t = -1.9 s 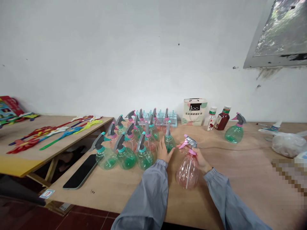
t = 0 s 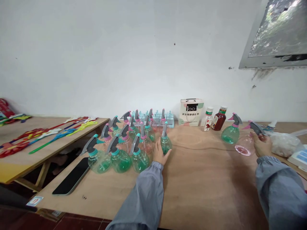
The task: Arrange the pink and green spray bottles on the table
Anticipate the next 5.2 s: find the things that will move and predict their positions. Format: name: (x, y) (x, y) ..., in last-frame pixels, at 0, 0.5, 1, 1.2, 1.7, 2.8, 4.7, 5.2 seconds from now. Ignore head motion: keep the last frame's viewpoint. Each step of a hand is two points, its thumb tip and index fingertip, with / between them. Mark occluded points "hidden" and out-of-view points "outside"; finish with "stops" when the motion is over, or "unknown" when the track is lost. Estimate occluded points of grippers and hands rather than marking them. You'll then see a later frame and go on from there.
green spray bottle: (166, 142) (174, 148) (189, 158) (189, 158) (189, 161) (188, 182) hidden hidden
pink spray bottle: (163, 124) (163, 124) (163, 124) (163, 124) (167, 131) (165, 147) stops
left hand: (169, 149)/(160, 137) (179, 155)/(169, 142) (175, 137)/(171, 131) (174, 124)/(168, 120) (173, 134)/(171, 128) (171, 153)/(171, 144) stops

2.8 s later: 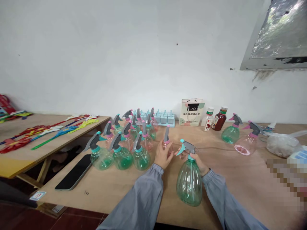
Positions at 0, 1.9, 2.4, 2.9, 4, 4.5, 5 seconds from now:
green spray bottle: (189, 179) hidden hidden (267, 158) stops
pink spray bottle: (166, 146) (166, 145) (166, 145) (171, 148) (185, 166) (187, 170) (190, 170)
green spray bottle: (141, 158) (141, 158) (141, 158) (141, 158) (147, 152) (159, 151) (159, 151)
left hand: (172, 152)/(172, 142) (172, 151)/(171, 143) (172, 151)/(172, 143) (178, 159)/(178, 145) (152, 149)/(144, 143) (164, 155)/(155, 143) (164, 155)/(155, 144)

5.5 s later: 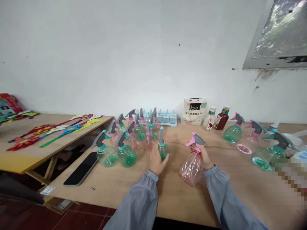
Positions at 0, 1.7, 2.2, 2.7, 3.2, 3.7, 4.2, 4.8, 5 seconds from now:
pink spray bottle: (192, 166) hidden hidden (289, 179) stops
green spray bottle: (162, 150) (163, 150) (164, 151) (173, 154) (184, 160) (186, 166) (186, 174) (183, 169) (185, 168)
pink spray bottle: (149, 142) (149, 142) (149, 142) (149, 142) (149, 142) (153, 142) (156, 143) stops
left hand: (167, 154)/(158, 142) (168, 154)/(160, 142) (168, 155)/(160, 143) (176, 162)/(169, 144) (163, 152)/(157, 141) (159, 144)/(149, 136) (161, 146)/(152, 137) stops

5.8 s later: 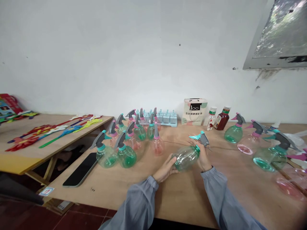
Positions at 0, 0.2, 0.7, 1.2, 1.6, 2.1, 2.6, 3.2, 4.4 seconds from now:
green spray bottle: (186, 157) (184, 155) (183, 154) (207, 139) (218, 131) stops
pink spray bottle: (157, 145) (157, 145) (157, 145) (157, 145) (157, 145) (157, 143) (166, 147) (181, 157) (182, 167)
green spray bottle: (152, 130) (152, 130) (152, 130) (152, 130) (152, 130) (152, 130) (152, 130) (152, 130) (163, 147)
left hand: (176, 157)/(180, 155) (181, 166)/(174, 151) (183, 165)/(174, 150) (157, 148)/(156, 144) (158, 146)/(156, 142) (163, 146)/(153, 137) (170, 150)/(162, 139) (161, 136)/(152, 128) (166, 146)/(160, 139)

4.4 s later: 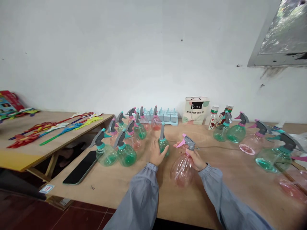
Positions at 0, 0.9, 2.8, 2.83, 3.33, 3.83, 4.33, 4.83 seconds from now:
pink spray bottle: (182, 167) hidden (237, 145) (237, 144) (235, 142) stops
green spray bottle: (163, 146) (163, 146) (166, 148) (166, 148) (175, 154) (186, 159) (191, 164) (191, 165)
pink spray bottle: (156, 123) (156, 123) (156, 123) (156, 123) (156, 123) (156, 123) (158, 123) (161, 144)
left hand: (167, 146)/(160, 138) (166, 146)/(160, 138) (169, 147)/(164, 139) (169, 147)/(164, 139) (174, 151)/(172, 143) (166, 124)/(162, 119) (164, 125)/(163, 121) (167, 148)/(167, 141)

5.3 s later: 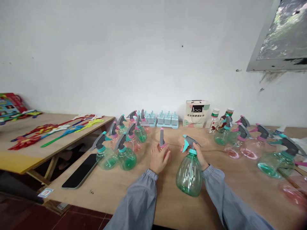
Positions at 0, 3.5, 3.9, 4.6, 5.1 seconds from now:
green spray bottle: (189, 172) (254, 162) stops
pink spray bottle: (162, 149) (185, 158) (190, 165) (188, 169) (187, 168)
green spray bottle: (127, 158) (126, 157) (148, 156) (159, 150) (159, 150)
left hand: (167, 152)/(168, 145) (125, 149)/(115, 144) (151, 149)/(144, 145) (165, 155)/(154, 143) (165, 155)/(154, 143)
right hand: (192, 142)/(182, 146) (181, 147)/(182, 138) (187, 144)/(182, 143) (186, 147)/(182, 146) (186, 146)/(184, 147)

